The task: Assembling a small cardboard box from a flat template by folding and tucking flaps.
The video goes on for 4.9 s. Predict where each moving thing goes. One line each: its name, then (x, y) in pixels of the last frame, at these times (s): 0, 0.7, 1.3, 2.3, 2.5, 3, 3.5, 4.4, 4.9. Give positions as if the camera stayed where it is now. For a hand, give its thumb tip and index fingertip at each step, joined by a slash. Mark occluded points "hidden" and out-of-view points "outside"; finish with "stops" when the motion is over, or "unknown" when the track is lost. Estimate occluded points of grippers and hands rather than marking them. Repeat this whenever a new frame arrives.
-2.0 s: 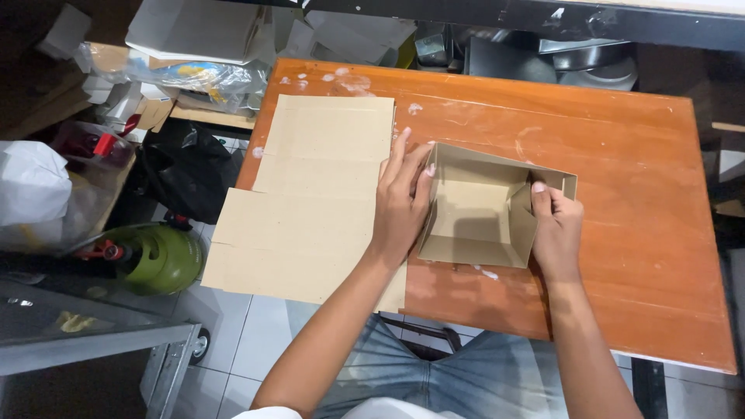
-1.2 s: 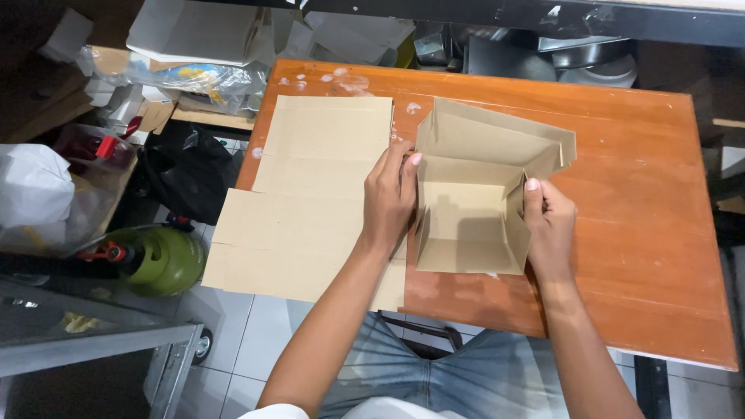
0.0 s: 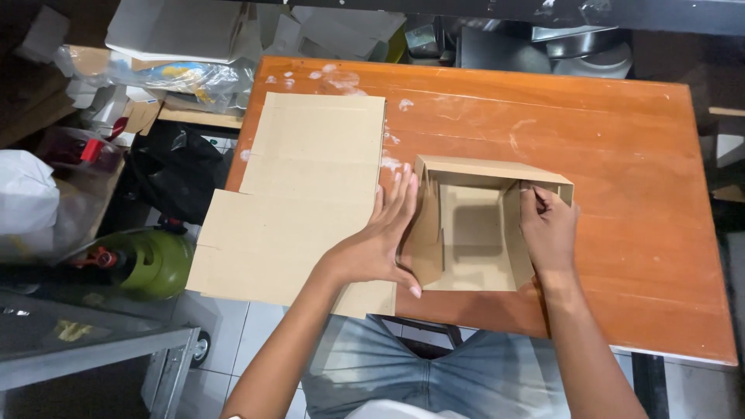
small brown cardboard box: (477, 225) (475, 200) (477, 212) (478, 208) (479, 206) (475, 207) (479, 207) (474, 214) (481, 214)
left hand: (427, 306)/(422, 174) (426, 210)/(402, 144) (424, 209)/(416, 173) (407, 215)/(403, 173) (436, 268)/(415, 163) (434, 245)/(436, 183) stops
right hand: (530, 197)/(522, 220) (522, 225)/(521, 175) (527, 196)/(514, 175) (531, 181)/(516, 163) (525, 180)/(517, 156) (579, 210)/(562, 185) (556, 205)/(553, 205) (561, 197)/(594, 185) (530, 213)/(535, 178)

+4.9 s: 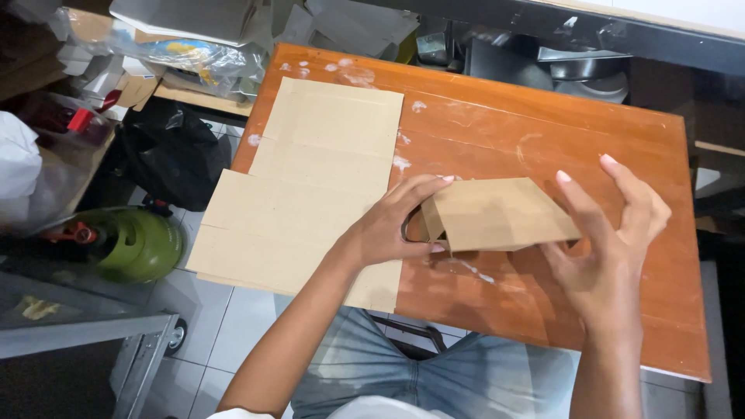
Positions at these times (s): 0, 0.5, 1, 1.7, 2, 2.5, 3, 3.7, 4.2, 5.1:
left hand: (442, 248)/(450, 181) (447, 249)/(450, 178) (445, 248)/(454, 186) (450, 258)/(457, 194) (452, 261)/(458, 194) (453, 250)/(454, 184) (454, 252)/(457, 188) (451, 249)/(455, 188) (446, 245)/(454, 191) (442, 258)/(453, 190)
right hand: (542, 218)/(554, 183) (446, 235)/(438, 210) (438, 238)/(433, 222) (491, 262)/(523, 214) (524, 261)/(540, 249) (530, 245)/(529, 253) (528, 249)/(529, 254) (532, 246)/(569, 222) (545, 256)/(570, 231) (540, 258)/(554, 229)

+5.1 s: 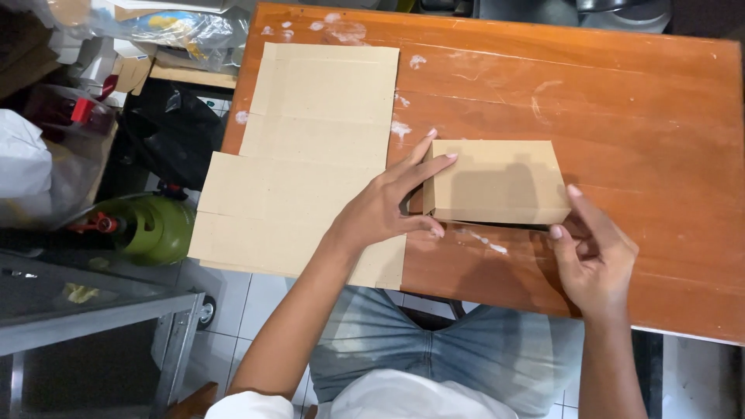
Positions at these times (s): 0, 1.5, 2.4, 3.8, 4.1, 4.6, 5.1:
left hand: (446, 233)/(454, 158) (437, 221)/(458, 160) (437, 218)/(456, 161) (457, 228)/(453, 168) (461, 245)/(472, 147) (463, 258)/(470, 126) (461, 248)/(466, 115)
right hand: (558, 226)/(574, 193) (568, 215)/(573, 203) (560, 213)/(566, 200) (548, 228)/(555, 180) (547, 215)/(560, 152) (544, 243)/(574, 131) (516, 223)/(528, 125)

